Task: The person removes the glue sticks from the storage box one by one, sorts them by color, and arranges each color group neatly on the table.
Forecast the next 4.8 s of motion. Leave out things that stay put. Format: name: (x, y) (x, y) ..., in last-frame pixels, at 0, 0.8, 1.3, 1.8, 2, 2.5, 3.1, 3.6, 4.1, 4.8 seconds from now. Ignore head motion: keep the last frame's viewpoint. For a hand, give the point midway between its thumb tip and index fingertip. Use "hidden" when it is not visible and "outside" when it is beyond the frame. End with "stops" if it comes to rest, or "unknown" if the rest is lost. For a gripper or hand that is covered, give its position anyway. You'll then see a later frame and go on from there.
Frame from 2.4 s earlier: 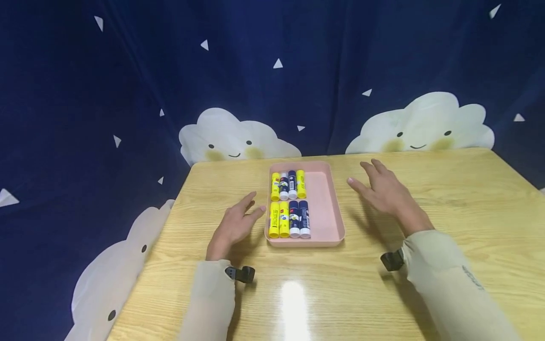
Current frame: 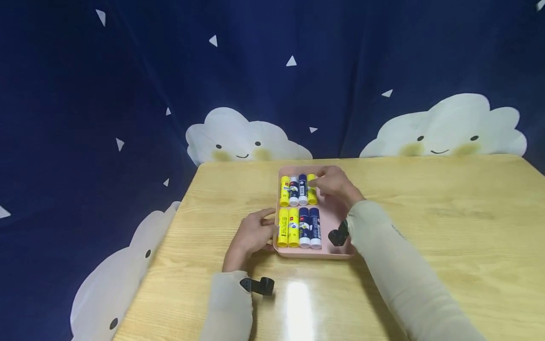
yellow glue stick: (312, 189) (311, 189) (312, 189) (313, 188) (315, 187) (324, 182) (348, 180) (360, 182) (366, 188) (370, 194)
right hand: (313, 180) (310, 185) (313, 187) (314, 187) (316, 185) (325, 180) (349, 180) (362, 181) (368, 187) (371, 193)

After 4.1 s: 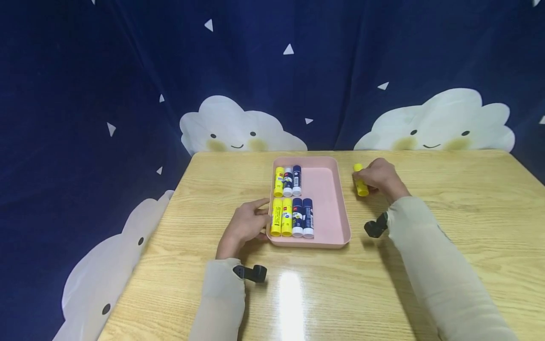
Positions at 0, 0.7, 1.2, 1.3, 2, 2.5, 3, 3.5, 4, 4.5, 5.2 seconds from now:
right hand: (361, 180) (365, 186) (364, 187) (364, 186) (363, 187) (364, 187) (365, 181) (351, 171) (325, 165) (306, 171) (299, 175)

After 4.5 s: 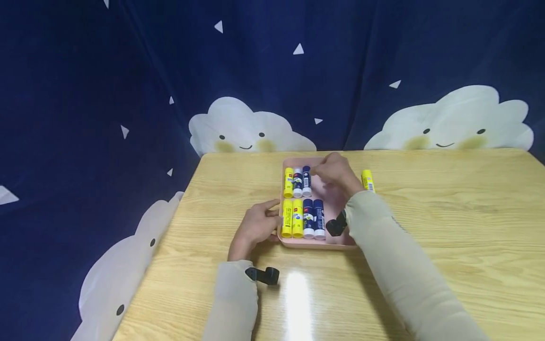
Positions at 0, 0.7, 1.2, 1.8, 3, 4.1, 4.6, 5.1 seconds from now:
navy glue stick with navy cap: (307, 181) (308, 182) (307, 182) (309, 182) (327, 171) (370, 190) (380, 203) (385, 217)
right hand: (316, 172) (309, 175) (306, 177) (308, 178) (327, 172) (370, 190) (380, 201) (383, 215)

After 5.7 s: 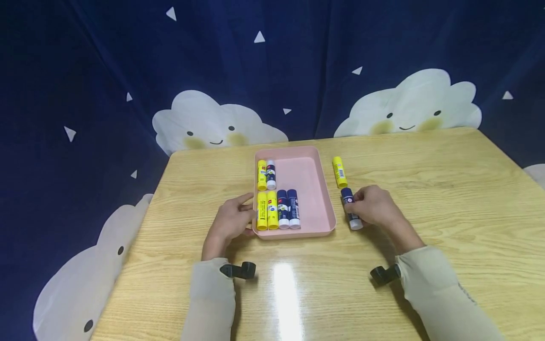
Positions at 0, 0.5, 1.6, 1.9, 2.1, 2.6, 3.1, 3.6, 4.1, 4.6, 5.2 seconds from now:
right hand: (350, 208) (350, 210) (350, 211) (350, 210) (351, 209) (354, 196) (343, 173) (315, 162) (287, 158) (279, 160) (272, 167)

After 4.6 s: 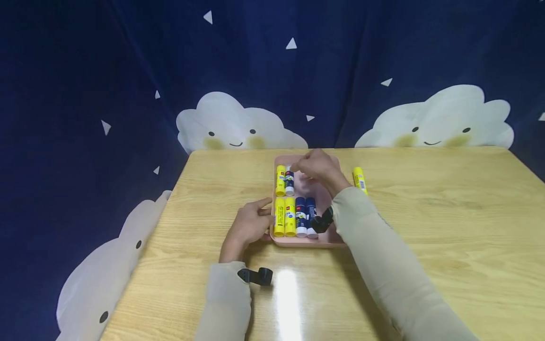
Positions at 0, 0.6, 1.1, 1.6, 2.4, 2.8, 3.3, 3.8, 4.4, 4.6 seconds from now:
navy glue stick with white cap: (290, 181) (289, 183) (290, 183) (291, 184) (300, 179) (309, 180) (322, 184) (343, 189) (369, 199) (377, 202)
right hand: (300, 166) (291, 172) (290, 176) (289, 179) (298, 176) (308, 177) (320, 182) (343, 184) (366, 191) (373, 195)

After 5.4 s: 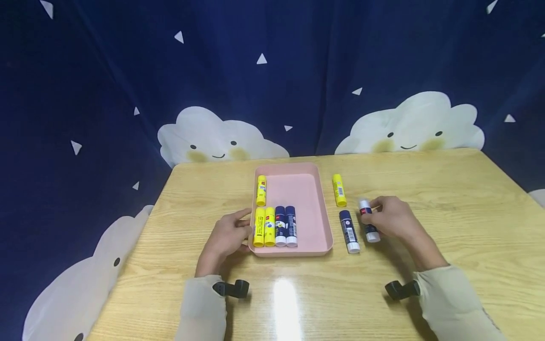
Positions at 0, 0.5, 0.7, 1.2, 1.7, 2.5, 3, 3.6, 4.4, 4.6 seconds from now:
navy glue stick with white cap: (369, 222) (371, 228) stops
right hand: (368, 213) (369, 221) (369, 223) (370, 226) (369, 227) (372, 220) (363, 202) (323, 184) (284, 185) (277, 186)

